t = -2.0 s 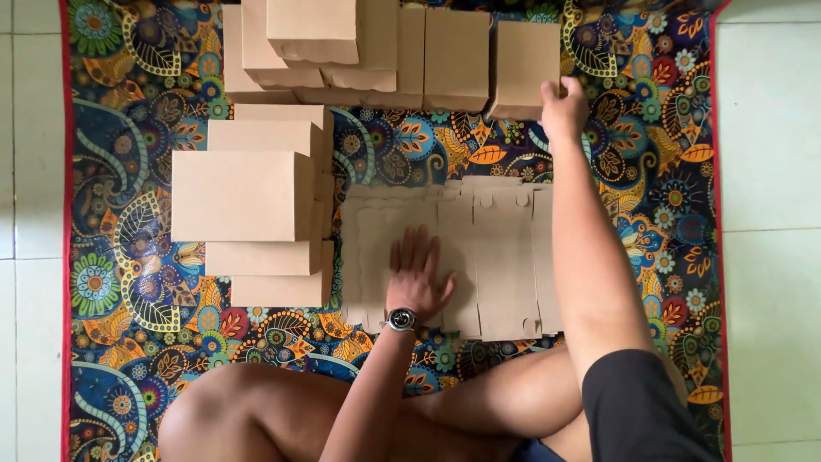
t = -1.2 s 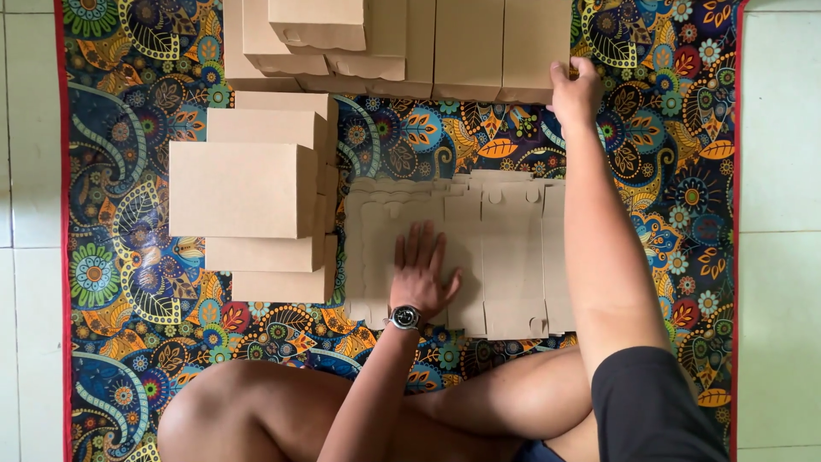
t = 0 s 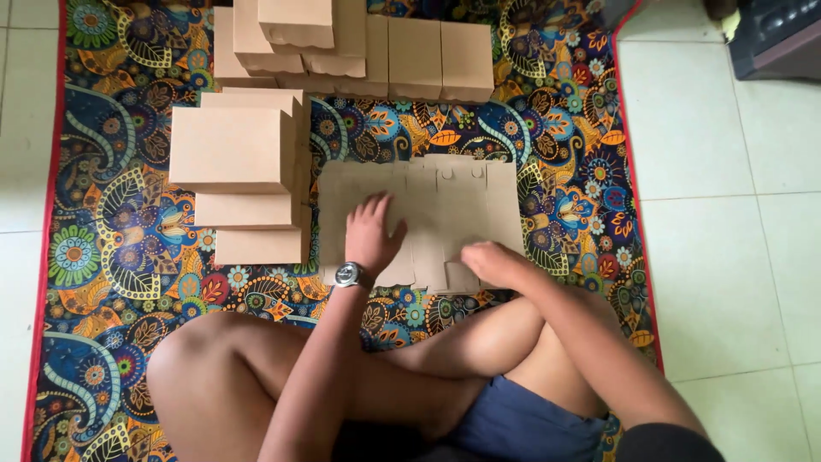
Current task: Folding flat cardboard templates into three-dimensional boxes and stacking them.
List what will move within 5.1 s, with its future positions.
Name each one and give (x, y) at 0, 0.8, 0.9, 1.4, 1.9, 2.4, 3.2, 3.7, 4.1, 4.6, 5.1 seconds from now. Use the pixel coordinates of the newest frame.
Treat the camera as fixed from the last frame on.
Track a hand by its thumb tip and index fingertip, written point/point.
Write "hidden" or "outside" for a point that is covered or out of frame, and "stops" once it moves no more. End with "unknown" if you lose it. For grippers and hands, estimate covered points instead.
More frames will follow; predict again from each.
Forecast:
die-cut cardboard box template: (421, 226) (472, 190) (441, 202) (414, 206) (407, 203) (405, 203) (408, 205) (409, 205) (407, 200) (408, 204) (419, 198)
left hand: (402, 224)/(392, 193) (391, 221)/(397, 224) (394, 224)/(397, 227) (368, 234)/(363, 221) (413, 242)/(397, 243) (410, 248)/(405, 224) (410, 248)/(407, 225) (422, 252)/(407, 223) (427, 271)/(404, 220) (427, 273)/(403, 224) (394, 243)/(398, 233)
right hand: (464, 260)/(463, 262) (443, 224)/(448, 230) (411, 233)/(413, 226) (468, 244)/(485, 229) (433, 283)/(429, 260) (450, 232)/(440, 210) (474, 276)/(478, 265) (450, 294)/(442, 283) (459, 281)/(446, 268) (447, 283)/(451, 296) (428, 281)/(413, 245)

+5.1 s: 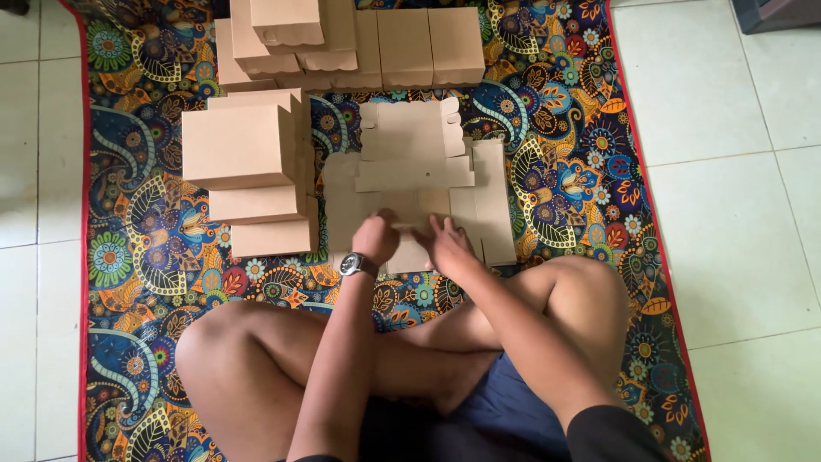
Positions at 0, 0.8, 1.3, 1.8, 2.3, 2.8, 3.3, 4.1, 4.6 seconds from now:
die-cut cardboard box template: (414, 186) (416, 183) (411, 183) (408, 184) (407, 184) (406, 198) (413, 209) stops
left hand: (394, 231)/(397, 222) (387, 229)/(388, 231) (374, 224)/(381, 202) (386, 275)/(378, 254) (391, 295)/(386, 295) (399, 263)/(390, 263) (382, 223)/(370, 219) (418, 236)/(412, 209) (418, 243)/(409, 201)
right hand: (428, 264)/(411, 230) (416, 255)/(411, 230) (406, 257)/(411, 233) (405, 259)/(411, 233) (411, 253)/(409, 231) (452, 253)/(424, 247) (466, 210)/(461, 198) (444, 212)/(434, 201) (439, 229)/(425, 214)

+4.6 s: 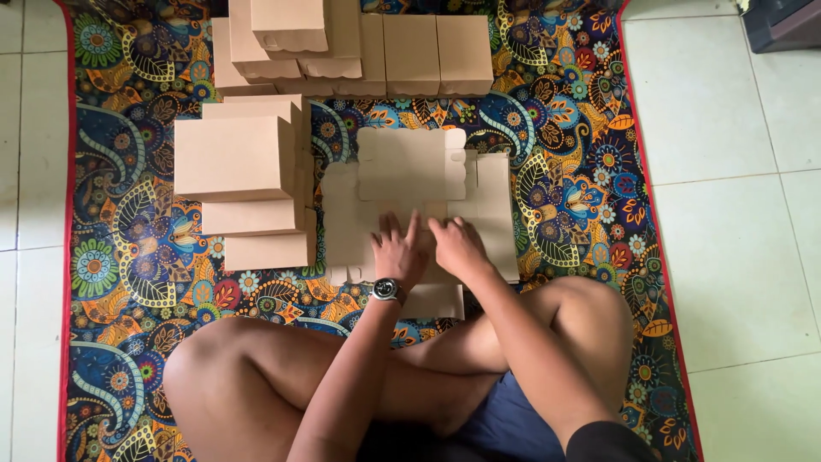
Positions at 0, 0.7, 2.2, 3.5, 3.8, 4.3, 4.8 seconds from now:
die-cut cardboard box template: (414, 219) (414, 213) (423, 254) (419, 252) (419, 251) (428, 233) (421, 231)
left hand: (423, 255)/(415, 211) (411, 232)/(388, 220) (389, 237)/(393, 226) (394, 210)/(384, 180) (402, 210)/(383, 181) (385, 194)/(374, 160) (412, 313)/(404, 292)
right hand: (445, 241)/(431, 225) (425, 244)/(409, 236) (456, 236)/(446, 217) (439, 213)/(443, 178) (431, 212)/(441, 177) (482, 188)/(481, 171) (458, 294)/(456, 288)

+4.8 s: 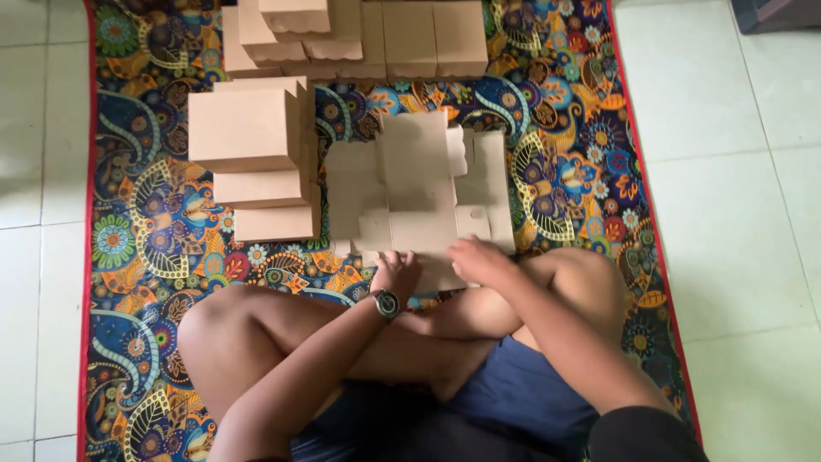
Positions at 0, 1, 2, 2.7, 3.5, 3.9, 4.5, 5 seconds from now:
left hand: (412, 284)/(405, 265) (413, 276)/(402, 259) (398, 249)/(413, 228) (414, 248)/(410, 240) (403, 233)/(397, 194) (401, 226)/(397, 208) (391, 211)/(357, 176) (387, 178)/(393, 177)
right hand: (455, 263)/(454, 258) (457, 273)/(457, 263) (446, 243)/(433, 219) (462, 246)/(447, 231) (448, 237)/(447, 185) (449, 225)/(454, 211) (462, 196)/(480, 173) (449, 175)/(478, 141)

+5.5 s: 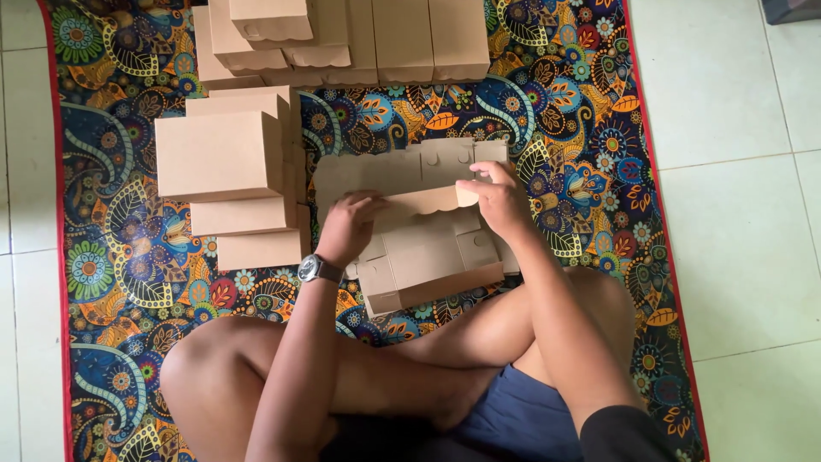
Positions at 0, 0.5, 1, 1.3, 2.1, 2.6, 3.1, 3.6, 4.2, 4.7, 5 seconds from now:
die-cut cardboard box template: (426, 245) (426, 236) (431, 236) (440, 238) (444, 246) (428, 234) (433, 192) (434, 185) stops
left hand: (372, 213)/(390, 203) (385, 207)/(393, 207) (413, 244)/(423, 234) (425, 248)/(432, 243) (404, 206)/(411, 187) (374, 243)/(360, 231) (388, 225)/(380, 235) (384, 237)/(384, 228) (396, 237)/(381, 215) (401, 236)/(386, 217) (411, 238)/(394, 219)
right hand: (477, 183)/(457, 185) (455, 188)/(448, 192) (426, 221)/(423, 199) (413, 224)/(415, 206) (515, 173)/(515, 169) (407, 321)/(402, 318) (418, 257)/(427, 265) (423, 265)/(429, 266) (409, 293)/(413, 269) (428, 246)/(427, 244) (427, 247)/(422, 241)

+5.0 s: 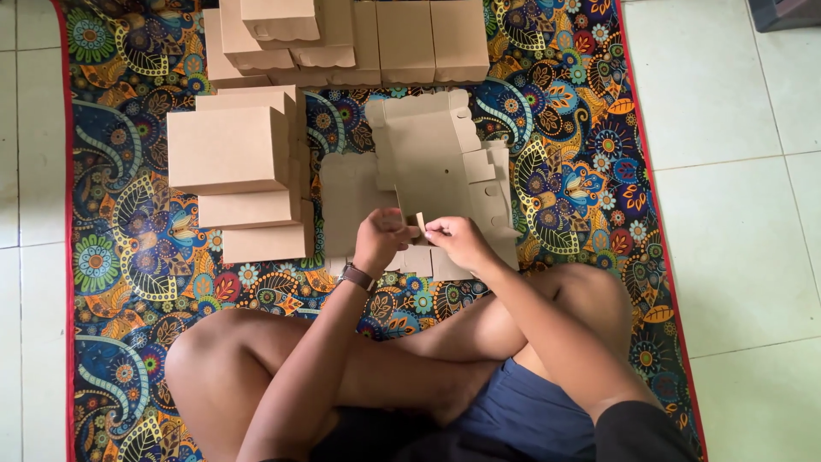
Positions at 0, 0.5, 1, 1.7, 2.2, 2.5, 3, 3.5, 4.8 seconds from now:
die-cut cardboard box template: (436, 177) (437, 177) (439, 183) (401, 170) (406, 168) (407, 168) (409, 178) (414, 168) (452, 181)
left hand: (413, 228)/(396, 212) (412, 231)/(412, 230) (417, 243)/(408, 225) (428, 227)/(425, 219) (424, 228)/(430, 211) (424, 232)/(430, 210) (443, 233)/(456, 208) (443, 309)/(445, 238) (426, 227)/(419, 228)
right hand: (429, 237)/(424, 231) (422, 234)/(419, 226) (442, 231)/(435, 222) (454, 222)/(464, 198) (441, 221)/(455, 198) (433, 220)/(436, 213) (415, 233)/(430, 212) (449, 229)/(461, 202) (450, 195)/(450, 192)

